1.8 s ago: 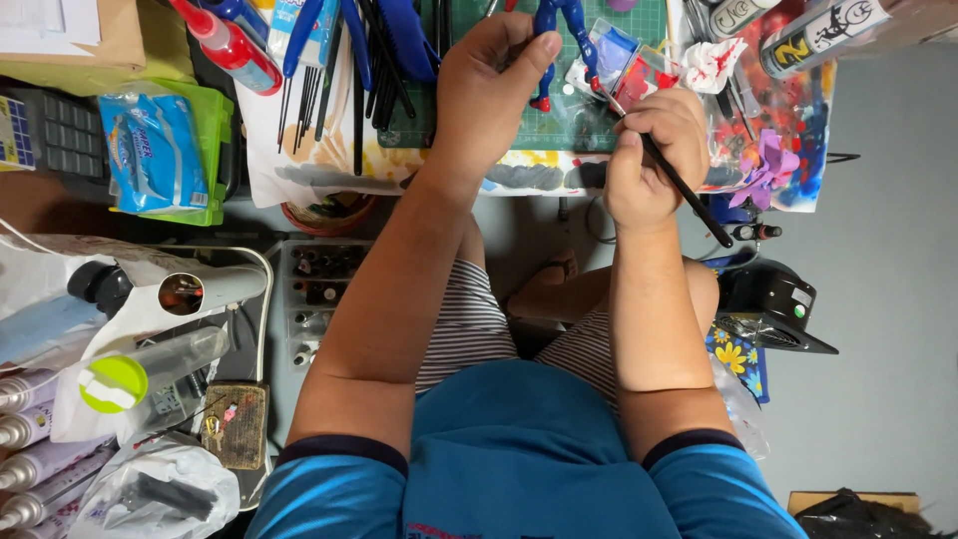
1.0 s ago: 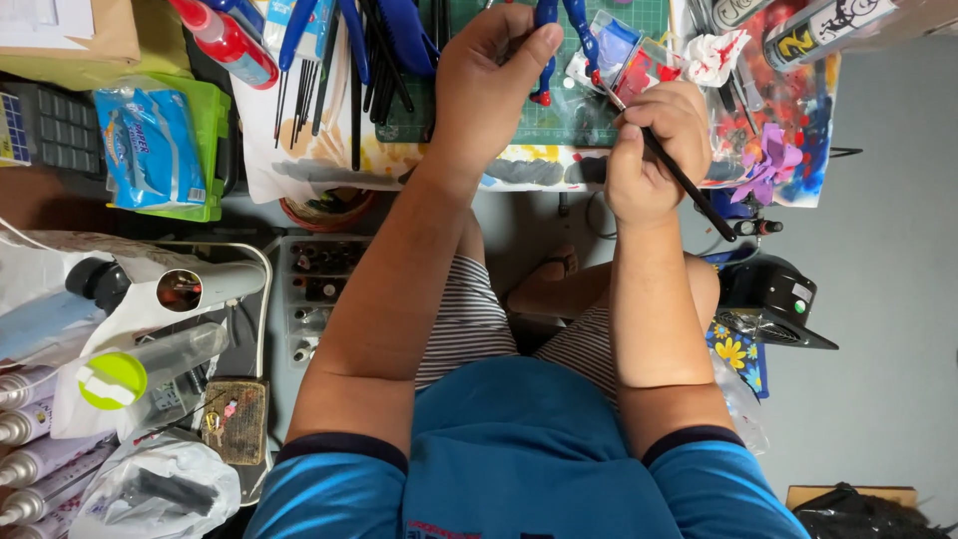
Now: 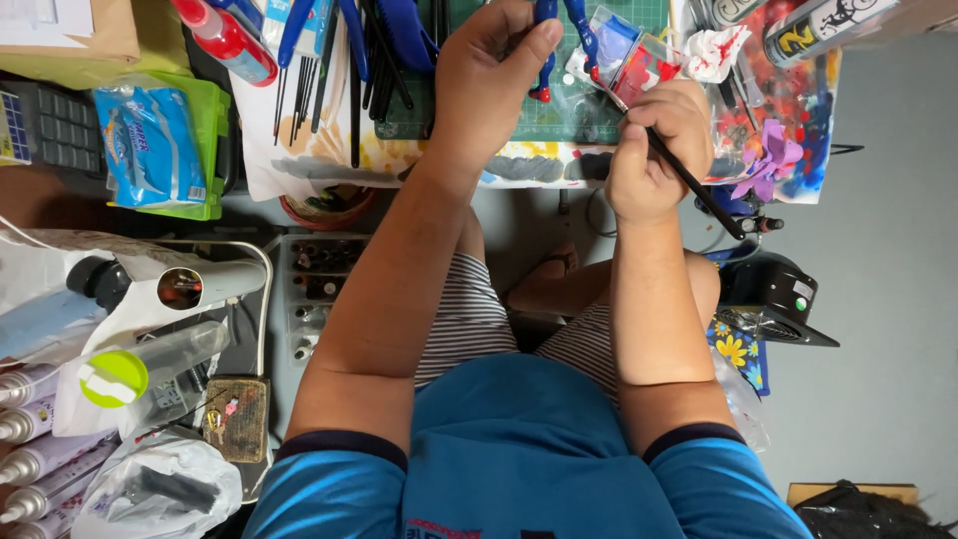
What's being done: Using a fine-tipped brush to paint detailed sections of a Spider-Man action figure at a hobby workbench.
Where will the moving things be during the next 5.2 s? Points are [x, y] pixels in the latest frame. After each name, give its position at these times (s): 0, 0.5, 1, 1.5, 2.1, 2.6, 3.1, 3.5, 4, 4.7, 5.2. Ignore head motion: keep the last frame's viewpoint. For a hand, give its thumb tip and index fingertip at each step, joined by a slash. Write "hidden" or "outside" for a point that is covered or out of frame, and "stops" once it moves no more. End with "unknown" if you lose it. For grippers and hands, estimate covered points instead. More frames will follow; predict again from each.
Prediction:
blue and red Spider-Man action figure: [569, 7] [573, 11] [551, 8] [547, 10] [547, 63] stops
black fine-tipped paintbrush: [668, 156] [663, 157] [715, 143] [702, 131] [631, 151] [626, 153] [625, 152] [627, 152] [625, 152] [620, 153] [617, 153]
left hand: [549, 28]/[523, 64] [549, 31]/[528, 62] [547, 32]/[503, 65] [549, 32]/[501, 63] [548, 26]/[542, 31] [551, 26]/[540, 25] [549, 27]/[539, 25] [552, 27]/[543, 29] [552, 26]/[537, 37] stops
right hand: [642, 121]/[633, 121] [631, 117]/[624, 119] [683, 118]/[680, 110] [661, 108]/[651, 108] [603, 119]/[600, 117] [593, 119]/[590, 117] [591, 118]/[591, 116] [597, 118]/[595, 114] [595, 116]/[593, 116] [589, 119]/[587, 120] [585, 120]/[585, 119]

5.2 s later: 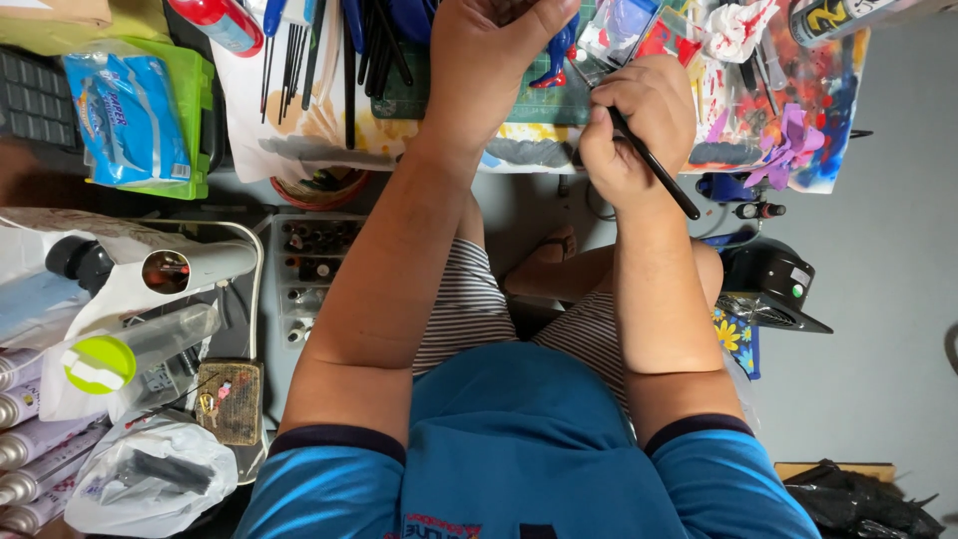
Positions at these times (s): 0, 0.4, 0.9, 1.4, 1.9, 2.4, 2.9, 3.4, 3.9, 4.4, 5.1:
blue and red Spider-Man action figure: [558, 42] [559, 41] [562, 39] [560, 39] [559, 33] outside outside outside outside outside outside
black fine-tipped paintbrush: [633, 139] [641, 141] [642, 141] [632, 140] [676, 135] [787, 63] [750, 66] [723, 137] [675, 161] stops
left hand: outside/[547, 12] outside/[550, 11] outside/[527, 29] outside/[525, 30] outside/[514, 31] outside outside outside/[554, 3] outside/[552, 1] stops
right hand: [600, 102]/[598, 101] [606, 105]/[604, 103] [610, 103]/[607, 103] [603, 103]/[599, 104] [644, 101]/[637, 97] [744, 45]/[720, 58] [702, 51]/[685, 64] [700, 119]/[696, 107] [647, 137]/[645, 128] stops

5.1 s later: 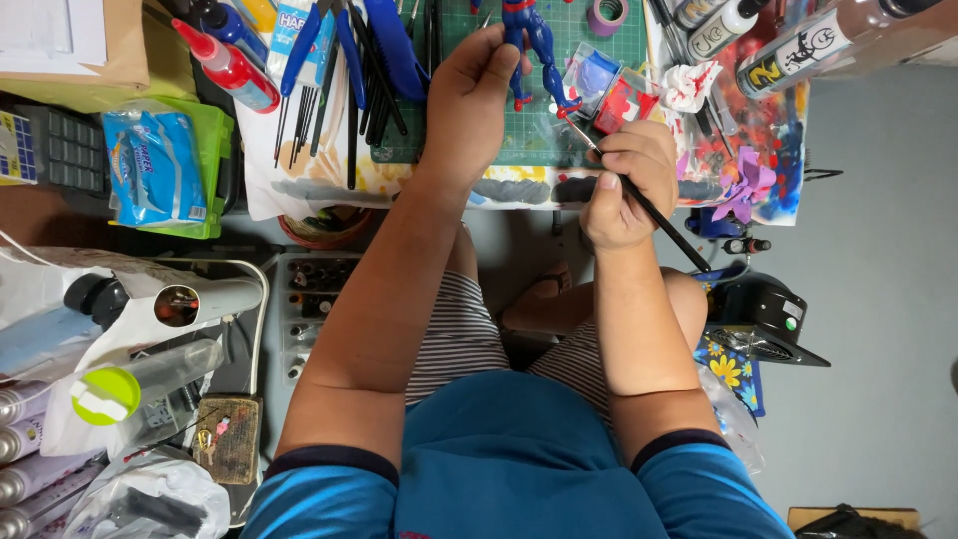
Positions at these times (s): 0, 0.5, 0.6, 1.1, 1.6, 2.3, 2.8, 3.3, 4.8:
blue and red Spider-Man action figure: [518, 10] [518, 15] [519, 16] [520, 18] [520, 19] [522, 18] [522, 18] [522, 19] [537, 7]
black fine-tipped paintbrush: [635, 193] [634, 191] [632, 191] [635, 192] [632, 194] [635, 197] [631, 195] [637, 196] [662, 173]
right hand: [611, 172]/[608, 167] [609, 171]/[607, 165] [607, 169]/[606, 163] [610, 173]/[609, 165] [605, 173]/[603, 168] [609, 181]/[609, 172] [603, 172]/[603, 165] [610, 176]/[609, 169] [640, 145]/[636, 144]

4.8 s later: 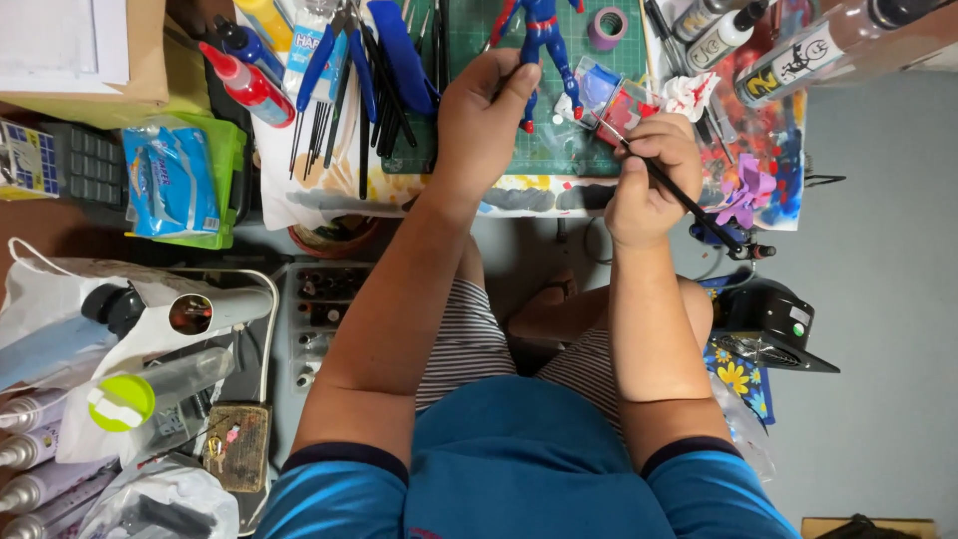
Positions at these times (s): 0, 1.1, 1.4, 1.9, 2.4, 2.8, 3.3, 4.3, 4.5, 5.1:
blue and red Spider-Man action figure: [540, 22] [541, 38] [542, 42] [541, 45] [541, 47] [542, 49] [544, 50] [549, 50] stops
black fine-tipped paintbrush: [663, 180] [647, 183] [643, 181] [646, 182] [647, 182] [643, 181] stops
left hand: [528, 72]/[537, 77] [530, 72]/[528, 95] [530, 74]/[525, 98] [530, 72]/[529, 91] [530, 74]/[526, 96] [530, 74]/[522, 98] [530, 74]/[524, 100] [531, 74]/[528, 95] [531, 75]/[523, 99] [530, 74]/[523, 101]
right hand: [642, 152]/[638, 152] [622, 154]/[619, 154] [616, 151]/[616, 149] [617, 150]/[616, 149] [617, 150]/[616, 149] [612, 152]/[612, 149] [616, 156]/[616, 153] [618, 152]/[613, 147] stops

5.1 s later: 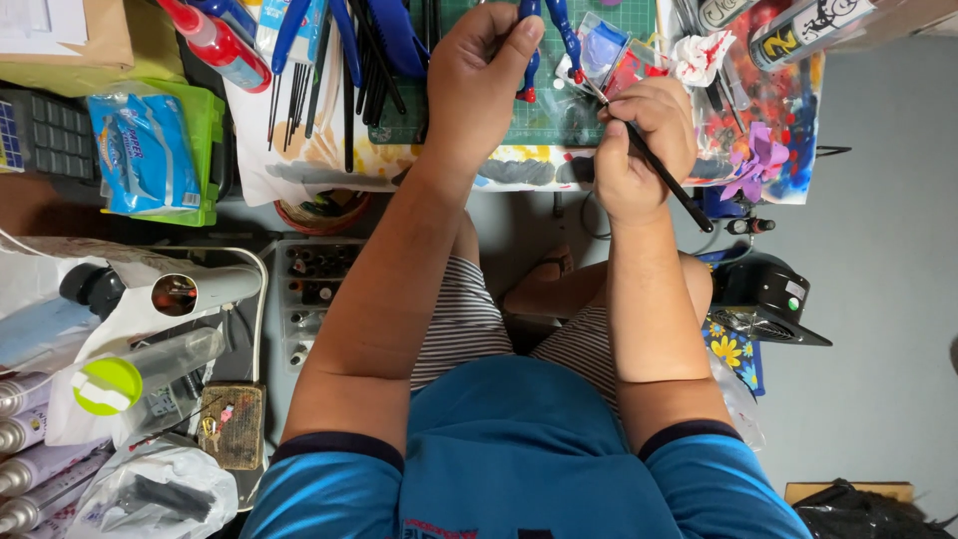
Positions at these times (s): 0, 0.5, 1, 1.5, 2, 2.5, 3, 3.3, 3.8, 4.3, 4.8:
left hand: [530, 29]/[522, 61] [532, 29]/[513, 65] [532, 28]/[514, 61] [532, 31]/[511, 64] stops

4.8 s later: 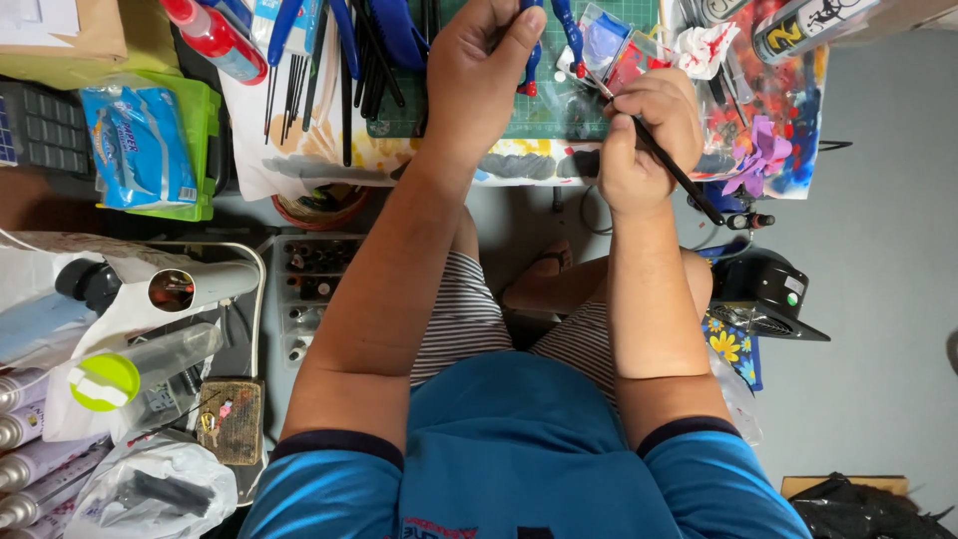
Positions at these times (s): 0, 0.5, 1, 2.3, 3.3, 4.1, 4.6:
blue and red Spider-Man action figure: [560, 6] [561, 7] [562, 9] outside outside outside outside
black fine-tipped paintbrush: [654, 147] [655, 146] [652, 146] [745, 113] [616, 152] [604, 148] [606, 149]
left hand: [533, 22]/[505, 58] [532, 19]/[509, 55] [532, 20]/[512, 55] [520, 15]/[530, 18] [521, 13]/[532, 23] stops
right hand: [626, 110]/[619, 108] [626, 108]/[620, 103] [624, 106]/[617, 106] [704, 82]/[689, 84] [587, 124]/[583, 115] [574, 119]/[571, 111] [575, 119]/[570, 111]

